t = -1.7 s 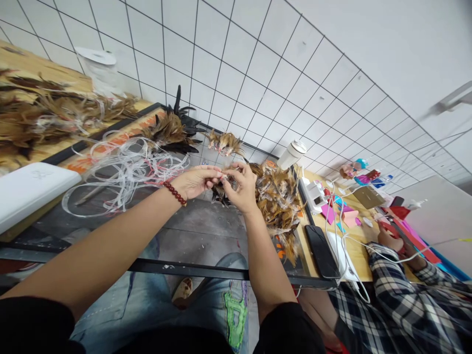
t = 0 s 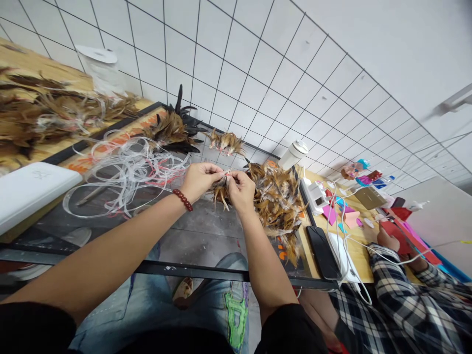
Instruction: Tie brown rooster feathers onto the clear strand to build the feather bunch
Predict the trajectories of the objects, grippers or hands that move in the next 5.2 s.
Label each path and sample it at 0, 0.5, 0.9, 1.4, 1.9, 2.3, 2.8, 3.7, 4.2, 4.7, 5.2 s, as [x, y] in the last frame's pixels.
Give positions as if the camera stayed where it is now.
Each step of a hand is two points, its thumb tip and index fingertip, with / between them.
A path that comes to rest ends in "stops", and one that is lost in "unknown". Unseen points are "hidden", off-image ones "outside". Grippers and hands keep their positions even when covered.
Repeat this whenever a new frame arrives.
brown feather bunch: [222, 190] [224, 183] [231, 180] [237, 166] [235, 165] [242, 168] [223, 136] hidden hidden hidden hidden
brown and black feather bunch: hidden hidden hidden hidden hidden hidden hidden hidden [223, 176] [217, 166] [212, 163]
left hand: [228, 175]/[223, 174] [222, 167]/[217, 169] [229, 176]/[222, 175] [227, 175]/[221, 171] [226, 178]/[224, 181] [229, 182]/[230, 184] [227, 190]/[226, 196] [214, 169]/[215, 174] [218, 171]/[218, 175] [223, 171]/[218, 179] [219, 168]/[219, 172]
right hand: [230, 177]/[226, 178] [236, 176]/[231, 177] [235, 174]/[233, 172] [232, 171]/[232, 176] [228, 174]/[226, 177] [231, 175]/[232, 179] [218, 140]/[218, 141] [232, 180]/[230, 182] [231, 179]/[230, 184] [226, 184]/[225, 181] [223, 183]/[220, 185]

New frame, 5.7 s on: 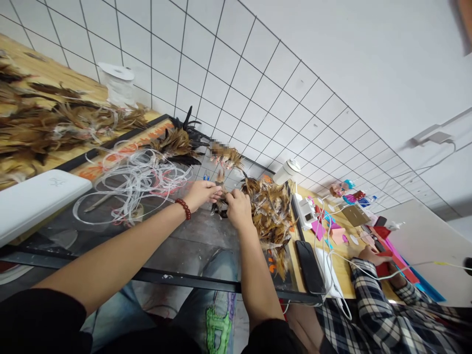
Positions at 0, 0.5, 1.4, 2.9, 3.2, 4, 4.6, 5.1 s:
brown and black feather bunch: [219, 182] [224, 189] [211, 175] [215, 178] [224, 184] [222, 182] [198, 164] [215, 170]
left hand: [226, 189]/[220, 192] [223, 194]/[220, 197] [215, 183]/[215, 184] [220, 186]/[219, 188] [225, 193]/[223, 195] [223, 189]/[225, 190] [207, 172]/[208, 175] [223, 181]/[219, 185]

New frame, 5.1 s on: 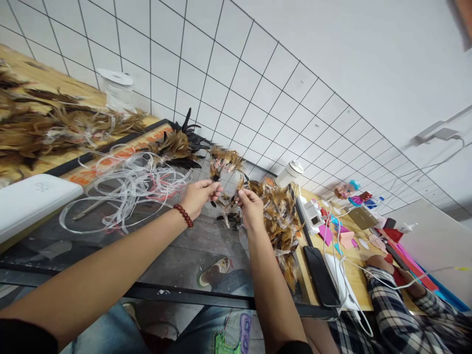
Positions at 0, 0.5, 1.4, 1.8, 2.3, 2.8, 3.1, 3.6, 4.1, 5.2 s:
brown and black feather bunch: [215, 171] [220, 171] [226, 182] [215, 172] [214, 173] [222, 174] [226, 185] [228, 193] [214, 173] [219, 176]
left hand: [224, 183]/[221, 187] [227, 185]/[224, 190] [230, 193]/[228, 195] [221, 183]/[220, 187] [217, 184]/[218, 188] [228, 187]/[222, 193] [228, 196]/[225, 197] [232, 203]/[227, 206] [217, 183]/[218, 185] [226, 186]/[223, 190]
right hand: [239, 190]/[240, 190] [238, 191]/[238, 192] [234, 194]/[237, 187] [233, 199]/[232, 194] [233, 200]/[230, 200] [222, 202]/[226, 198] [232, 197]/[235, 198] [230, 198]/[231, 199] [218, 212]/[215, 213] [229, 205]/[227, 207]

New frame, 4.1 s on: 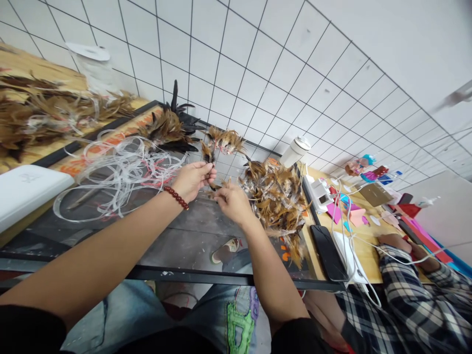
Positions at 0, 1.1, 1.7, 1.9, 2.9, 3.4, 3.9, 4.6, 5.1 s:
brown and black feather bunch: [209, 154] [214, 157] [227, 167] [220, 157] [224, 170] [220, 161] [238, 176] [219, 163] [216, 165]
left hand: [214, 166]/[214, 168] [223, 168]/[219, 172] [231, 180]/[225, 184] [228, 170]/[223, 176] [228, 181]/[226, 183] [229, 176]/[226, 179] [235, 189]/[233, 193] [225, 175]/[226, 177] [224, 174]/[224, 176]
right hand: [217, 196]/[215, 197] [228, 188]/[226, 191] [241, 171]/[243, 172] [232, 173]/[235, 179] [228, 180]/[231, 175] [226, 181]/[235, 170] [233, 179]/[231, 183] [220, 186]/[237, 166] [226, 183]/[235, 169]

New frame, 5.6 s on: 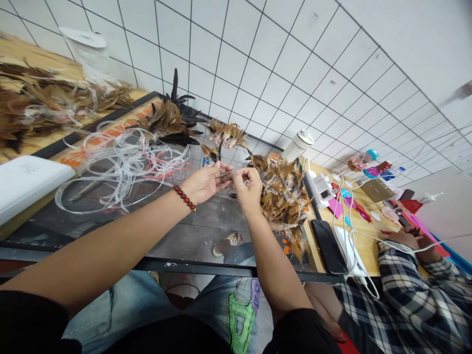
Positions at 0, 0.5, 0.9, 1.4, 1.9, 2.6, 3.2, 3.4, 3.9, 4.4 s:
brown and black feather bunch: [212, 154] [208, 150] [215, 153] [230, 157] [245, 167] [227, 158] [202, 141] [218, 150] [232, 167] [202, 138]
left hand: [225, 163]/[224, 167] [221, 160]/[221, 164] [228, 164]/[228, 168] [234, 171]/[231, 177] [238, 180]/[241, 185] [230, 172]/[231, 175] [215, 154]/[213, 159] [224, 162]/[222, 169] [231, 180]/[224, 186] [213, 152]/[213, 157]
right hand: [237, 174]/[236, 177] [236, 173]/[233, 177] [237, 170]/[234, 172] [236, 170]/[235, 176] [238, 172]/[239, 179] [229, 176]/[237, 158] [221, 190]/[217, 186] [228, 182]/[226, 183] [231, 178]/[228, 180] [223, 183]/[221, 182]

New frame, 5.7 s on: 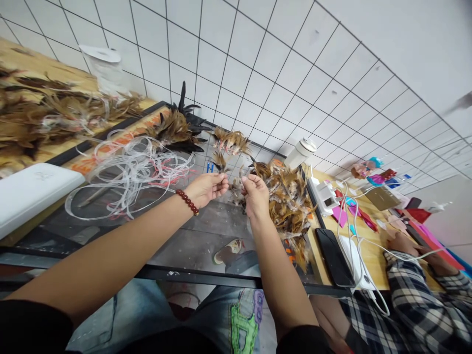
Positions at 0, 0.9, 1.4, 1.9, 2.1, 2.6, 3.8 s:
brown and black feather bunch: [219, 162] [235, 170] [241, 176] [218, 154] [206, 147] [206, 148] [225, 159]
small pale feather: hidden hidden hidden hidden hidden [231, 190] [214, 248]
left hand: [224, 176]/[226, 177] [236, 186]/[237, 188] [240, 187]/[239, 190] [224, 170]/[226, 171] [215, 161]/[217, 162] [215, 163]/[216, 163] [224, 174]/[223, 177]
right hand: [244, 176]/[250, 177] [241, 175]/[239, 180] [238, 178]/[236, 184] [245, 179]/[250, 169] [243, 184]/[240, 184] [238, 183]/[240, 187] [219, 247]/[219, 244]

